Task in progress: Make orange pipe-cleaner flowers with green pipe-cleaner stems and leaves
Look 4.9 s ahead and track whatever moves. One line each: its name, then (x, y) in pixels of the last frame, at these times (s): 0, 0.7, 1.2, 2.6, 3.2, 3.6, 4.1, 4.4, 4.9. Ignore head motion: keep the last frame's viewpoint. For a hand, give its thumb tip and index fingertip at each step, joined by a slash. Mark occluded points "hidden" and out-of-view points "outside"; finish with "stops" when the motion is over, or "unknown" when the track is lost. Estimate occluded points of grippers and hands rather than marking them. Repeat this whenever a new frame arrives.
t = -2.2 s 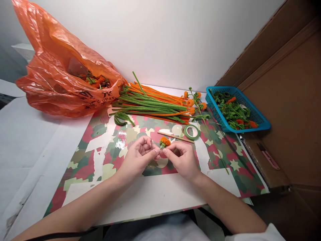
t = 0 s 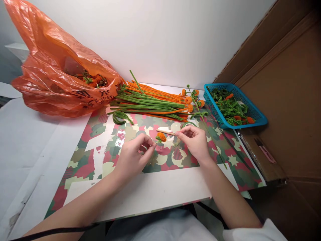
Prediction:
orange pipe-cleaner flower with green stem: (160, 137) (161, 142) (162, 145) (163, 148) (159, 151) (163, 148) (162, 150) stops
left hand: (155, 144)/(152, 149) (156, 152)/(156, 161) (158, 150)/(155, 158) (161, 151)/(164, 148) (158, 146)/(159, 150) (158, 146)/(160, 148) (156, 143)/(156, 132) (164, 152)/(169, 146) (164, 156)/(163, 146)
right hand: (175, 132)/(178, 134) (165, 148)/(158, 150) (166, 151)/(161, 156) (161, 150)/(160, 150) (162, 146)/(160, 150) (163, 149)/(162, 142) (165, 146)/(167, 146) (167, 147)/(171, 145) (167, 148)/(168, 148)

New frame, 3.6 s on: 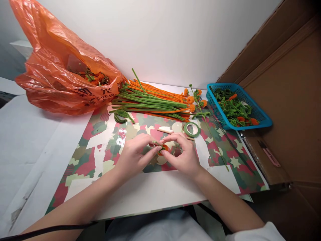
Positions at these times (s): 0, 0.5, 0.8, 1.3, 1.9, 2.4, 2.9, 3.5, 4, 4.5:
orange pipe-cleaner flower with green stem: (164, 148) (163, 150) (162, 148) (161, 148) (161, 148) (159, 147) (160, 149) (160, 161) (159, 168) (160, 151)
left hand: (159, 146)/(160, 148) (157, 142)/(157, 131) (165, 152)/(170, 146) (165, 156)/(164, 146) (163, 153)/(163, 146) (163, 153)/(161, 147) (160, 153)/(164, 145) (165, 179)/(172, 155) (168, 183)/(171, 170) (166, 160)/(164, 139)
right hand: (164, 148)/(163, 142) (166, 146)/(168, 146) (168, 147)/(172, 145) (168, 148)/(169, 148) (167, 146)/(166, 148) (167, 146)/(165, 149) (164, 151)/(166, 156) (157, 165)/(165, 167) (158, 170)/(167, 174) (162, 153)/(166, 159)

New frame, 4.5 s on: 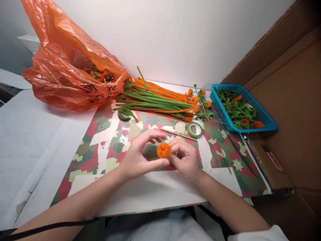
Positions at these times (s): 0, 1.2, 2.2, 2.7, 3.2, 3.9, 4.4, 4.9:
left hand: (170, 160)/(168, 138) (163, 148)/(162, 148) (167, 157)/(166, 140) (161, 146)/(157, 152) (158, 149)/(158, 151) (159, 149)/(157, 154) (159, 150)/(162, 150) (165, 156)/(170, 143)

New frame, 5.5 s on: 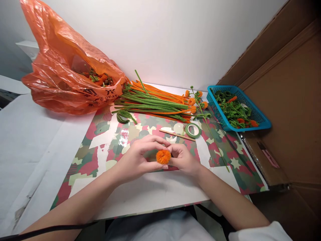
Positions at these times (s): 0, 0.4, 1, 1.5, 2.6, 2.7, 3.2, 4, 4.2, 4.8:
orange pipe-cleaner flower with green stem: (164, 157) (163, 156) (162, 155) (165, 151) (164, 150) (165, 150) (168, 149) (176, 149) (178, 147) (182, 138)
left hand: (167, 164)/(171, 154) (161, 149)/(163, 152) (161, 144)/(159, 155) (162, 148)/(162, 144) (165, 149)/(170, 149) (165, 149)/(170, 150) (163, 149)/(169, 145) (161, 156)/(168, 143) (162, 155)/(168, 144) (168, 159)/(169, 153)
right hand: (161, 161)/(164, 160) (161, 160)/(165, 160) (161, 160)/(164, 160) (163, 156)/(167, 157) (164, 160)/(160, 159) (164, 160)/(161, 161) (163, 157)/(162, 158) (172, 158)/(168, 157) (174, 155)/(171, 156) (178, 142)/(175, 145)

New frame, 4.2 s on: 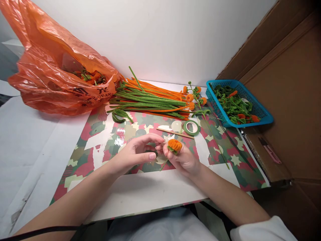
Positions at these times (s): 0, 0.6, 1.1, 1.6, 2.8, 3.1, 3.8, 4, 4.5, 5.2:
orange pipe-cleaner flower with green stem: (174, 146) (179, 137) (179, 137) (183, 138) (183, 141) (182, 145) (182, 134) (183, 134) (184, 135) (185, 148)
left hand: (157, 155)/(164, 143) (165, 159)/(166, 152) (166, 154)/(166, 163) (165, 157)/(168, 155) (169, 156)/(160, 163) (166, 155)/(159, 162) (162, 151)/(165, 154) (161, 149)/(162, 153) (161, 150)/(161, 152) (165, 154)/(158, 162)
right hand: (169, 155)/(167, 155) (174, 141)/(171, 144) (173, 142)/(171, 144) (176, 143)/(173, 146) (174, 147)/(173, 149) (173, 152)/(173, 152) (176, 138)/(173, 139) (176, 138)/(175, 138) (176, 139)/(174, 140) (172, 155)/(174, 153)

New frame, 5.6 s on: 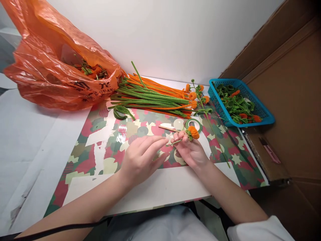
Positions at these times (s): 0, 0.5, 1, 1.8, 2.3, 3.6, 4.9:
orange pipe-cleaner flower with green stem: (192, 133) (189, 135) (189, 141) (184, 135) (185, 137) (182, 139) (186, 133)
left hand: (167, 151)/(170, 143) (164, 147)/(165, 149) (175, 168)/(166, 173) (166, 150)/(165, 152) (167, 151)/(168, 155) (170, 154)/(170, 161) (163, 151)/(166, 154)
right hand: (184, 136)/(180, 137) (181, 138)/(179, 140) (185, 150)/(180, 152) (178, 139)/(174, 141) (178, 142)/(173, 144) (176, 145)/(172, 148) (181, 135)/(178, 140)

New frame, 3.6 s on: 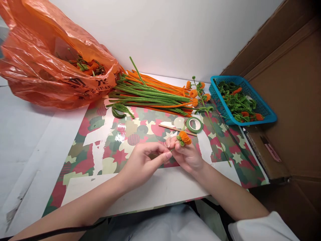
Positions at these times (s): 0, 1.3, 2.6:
orange pipe-cleaner flower with green stem: (184, 139) (187, 132) (195, 136)
left hand: (171, 154)/(171, 161) (164, 151)/(167, 154) (163, 150)/(168, 149)
right hand: (177, 144)/(173, 148) (182, 135)/(179, 140) (189, 143)/(186, 144)

